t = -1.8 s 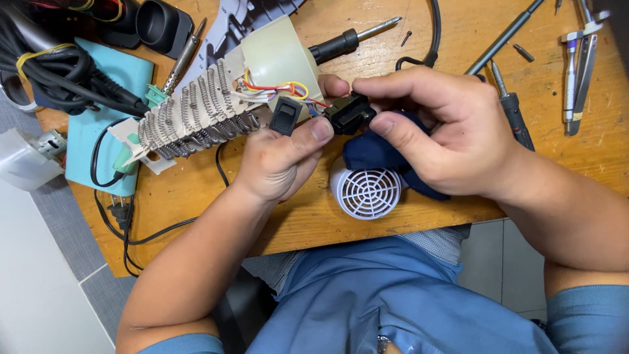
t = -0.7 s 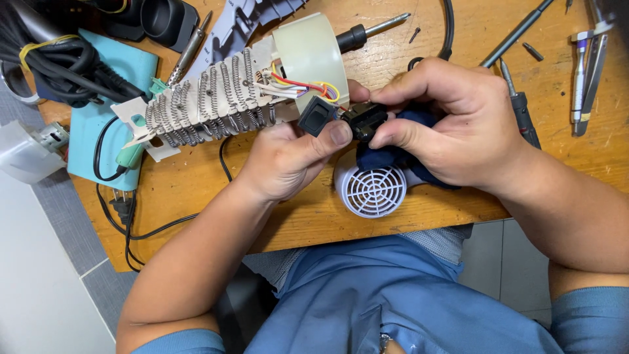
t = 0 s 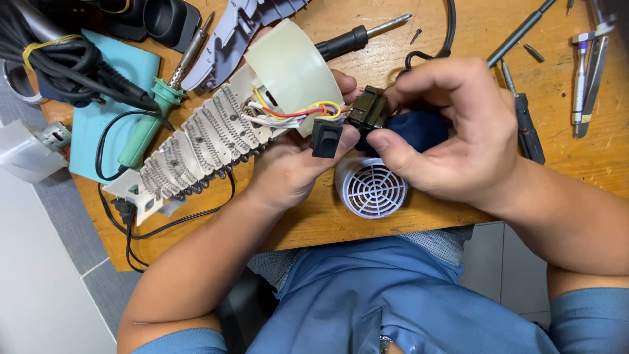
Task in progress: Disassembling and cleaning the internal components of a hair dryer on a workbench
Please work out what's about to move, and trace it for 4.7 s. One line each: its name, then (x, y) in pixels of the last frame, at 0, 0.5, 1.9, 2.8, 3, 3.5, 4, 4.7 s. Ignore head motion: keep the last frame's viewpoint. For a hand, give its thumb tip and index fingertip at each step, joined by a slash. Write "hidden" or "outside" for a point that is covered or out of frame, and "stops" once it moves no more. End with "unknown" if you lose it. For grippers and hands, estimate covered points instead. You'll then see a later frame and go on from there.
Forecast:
hair dryer heating coil and fan assembly: (239, 118) (239, 129) (240, 145) (236, 146) (232, 151) (231, 159) (237, 163) (243, 172)
black wired switch block: (367, 109) (362, 116) (360, 118) (355, 137) (357, 142) (355, 140) (356, 139) (362, 144)
navy blue cloth: (413, 132) (411, 144) (400, 157) (414, 151) (414, 152) (409, 153) (412, 151) (417, 149)
left hand: (350, 138)/(345, 87) (353, 150)/(273, 42) (359, 144)/(274, 49) (354, 169)/(264, 58) (348, 181)/(260, 62) (306, 212)/(259, 70) (357, 173)/(262, 71) (266, 76)/(354, 113)
right hand: (375, 136)/(409, 83) (372, 139)/(384, 120) (377, 132)/(385, 114) (372, 154)/(382, 126) (374, 167)/(401, 120) (377, 158)/(380, 132) (378, 151)/(380, 127) (385, 142)/(389, 116)

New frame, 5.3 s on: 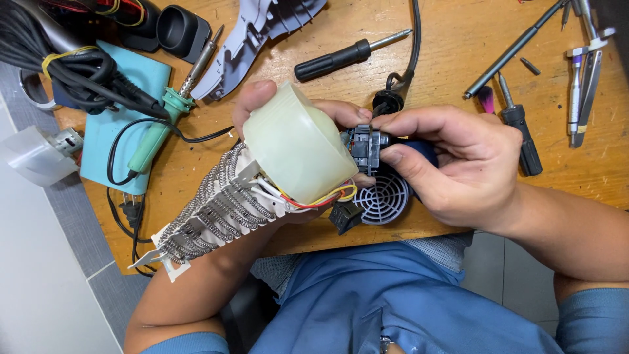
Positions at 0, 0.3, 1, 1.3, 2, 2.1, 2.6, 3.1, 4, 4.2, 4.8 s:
hair dryer heating coil and fan assembly: (252, 179) (253, 179) (250, 179) (249, 178) (245, 177) (252, 180) (251, 185) (259, 216) (266, 219) (267, 219) (262, 214)
navy blue cloth: (419, 153) (420, 154) (420, 158) (420, 155) (432, 141) (426, 150) (428, 150) (430, 161) (426, 164) (424, 172) (425, 167)
left hand: (269, 86)/(358, 119) (270, 85)/(358, 117) (365, 191)/(268, 95) (271, 84)/(363, 122) (339, 200)/(273, 83) (357, 190)/(270, 88) (351, 194)/(272, 98) (269, 185)/(255, 137) (254, 129)/(344, 130) (255, 130)/(342, 129) (255, 121)/(343, 126)
right hand: (389, 148)/(394, 125) (388, 148)/(391, 125) (387, 157)/(392, 133) (388, 153)/(392, 130) (398, 143)/(399, 85) (382, 146)/(382, 117) (376, 155)/(383, 133) (382, 170)/(387, 146) (377, 176)/(383, 150) (377, 178)/(382, 153) (382, 171)/(381, 145)

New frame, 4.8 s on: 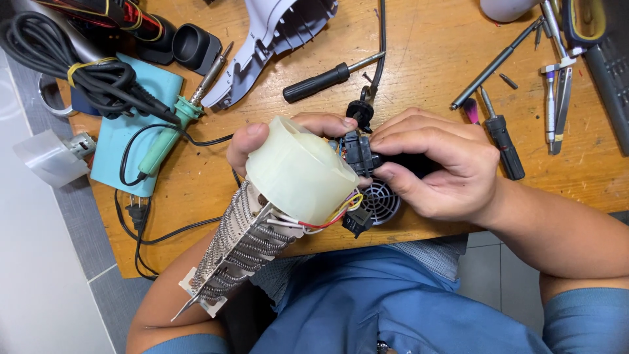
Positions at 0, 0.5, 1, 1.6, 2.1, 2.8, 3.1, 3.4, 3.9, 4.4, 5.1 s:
hair dryer heating coil and fan assembly: (267, 208) (268, 205) (269, 203) (269, 204) (272, 213) (269, 207) (271, 204) (264, 196) (263, 196) (226, 130) (212, 121)
black wired switch block: (359, 154) (359, 151) (359, 149) (360, 152) (364, 162) (362, 156) (363, 154) (358, 147) (358, 148) (339, 117) (332, 101)
navy blue cloth: (415, 164) (413, 159) (413, 155) (413, 154) (414, 153) (415, 149) (416, 145) (415, 153) (415, 150) (416, 95) (378, 92)
left hand: (263, 124)/(341, 130) (265, 120)/(344, 127) (267, 119)/(346, 124) (265, 119)/(346, 130) (270, 129)/(349, 137) (272, 121)/(351, 131) (272, 118)/(349, 132) (257, 116)/(340, 129) (264, 108)/(347, 122) (337, 139)/(331, 101) (323, 115)/(317, 88)
right hand: (377, 169)/(376, 146) (377, 166)/(375, 145) (379, 162)/(376, 143) (376, 158)/(379, 141) (379, 158)/(381, 139) (380, 155)/(383, 134) (382, 148)/(383, 129) (376, 158)/(376, 139) (378, 156)/(379, 136) (484, 90)/(535, 41) outside

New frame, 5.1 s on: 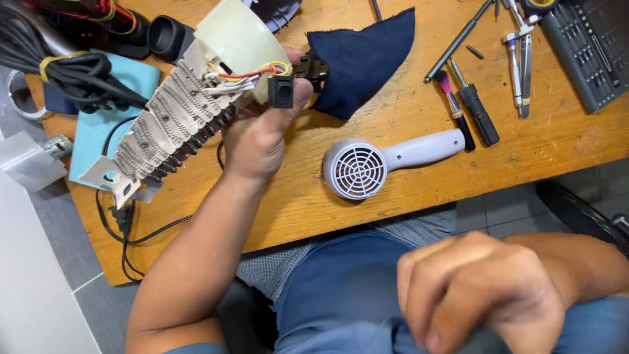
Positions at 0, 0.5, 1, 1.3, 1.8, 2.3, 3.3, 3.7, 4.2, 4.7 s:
hair dryer heating coil and fan assembly: (193, 98) (197, 95) (184, 96) (187, 80) (197, 91) (195, 94) (282, 48) (274, 51) (260, 47) (253, 31)
black wired switch block: (311, 72) (311, 73) (308, 72) (304, 71) (328, 74) (341, 68) (368, 83) (380, 89) (359, 76) (359, 74)
navy blue cloth: (358, 61) (358, 61) (358, 61) (353, 48) (343, 75) (368, 15) (342, 61) (396, 34) (393, 19) (393, 19)
left hand: (303, 85)/(295, 61) (300, 83)/(297, 63) (291, 80)/(292, 60) (282, 76)/(295, 52) (301, 83)/(297, 55) (310, 78)/(302, 61) (343, 109)/(289, 53) (307, 70)/(294, 51) (267, 45)/(279, 52) (284, 59)/(289, 50)
right hand: outside/(439, 347) outside/(352, 346) (351, 120)/(353, 36) (375, 35)/(369, 30) (353, 77)/(338, 58) (398, 34)/(391, 49) (354, 92)/(352, 53) outside (370, 81)/(358, 54) (370, 68)/(367, 60)

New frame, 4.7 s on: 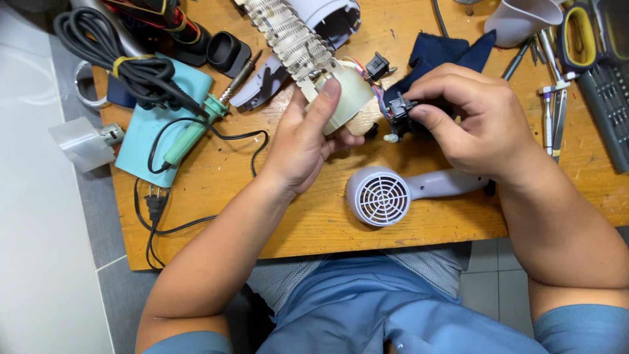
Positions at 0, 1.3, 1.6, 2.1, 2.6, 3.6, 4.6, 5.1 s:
hair dryer heating coil and fan assembly: (311, 61) (306, 85) stops
black wired switch block: (400, 110) (384, 132) (378, 144) (376, 144) (375, 138) (376, 129) stops
black-handled flathead screwdriver: hidden (508, 140) (508, 140) (508, 140) (508, 140) (544, 117) (434, 130) (430, 135)
left hand: (333, 88)/(335, 78) (391, 167)/(364, 137) (383, 162)/(385, 126) (385, 163)/(386, 130) (380, 155)/(379, 127) (378, 145)/(374, 114) (372, 139)/(377, 121) (373, 139)/(376, 123)
right hand: (410, 106)/(408, 98) (399, 140)/(400, 124) (391, 142)/(395, 131) (391, 142)/(392, 132) (391, 137)/(386, 125) (535, 124)/(542, 104) (433, 142)/(423, 123) (430, 143)/(420, 128)

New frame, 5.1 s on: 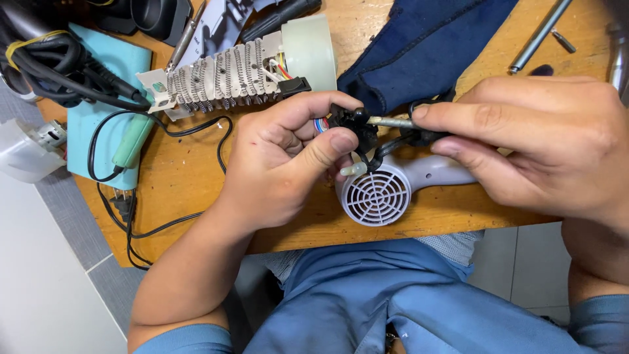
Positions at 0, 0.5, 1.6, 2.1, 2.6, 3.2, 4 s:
black wired switch block: (354, 128) (349, 124) (341, 120) stops
black-handled flathead screwdriver: (432, 128) (426, 132) (417, 132) (414, 132) (416, 131) stops
left hand: (352, 137)/(359, 109) (344, 131)/(351, 106) (333, 126)/(347, 102) (325, 122)/(346, 102) (331, 125)/(349, 103) stops
right hand: (433, 137)/(420, 115) (426, 140)/(410, 119) (414, 141)/(400, 117) (413, 144)/(401, 117) (415, 136)/(399, 116) (416, 144)/(402, 117) (417, 142)/(402, 115)

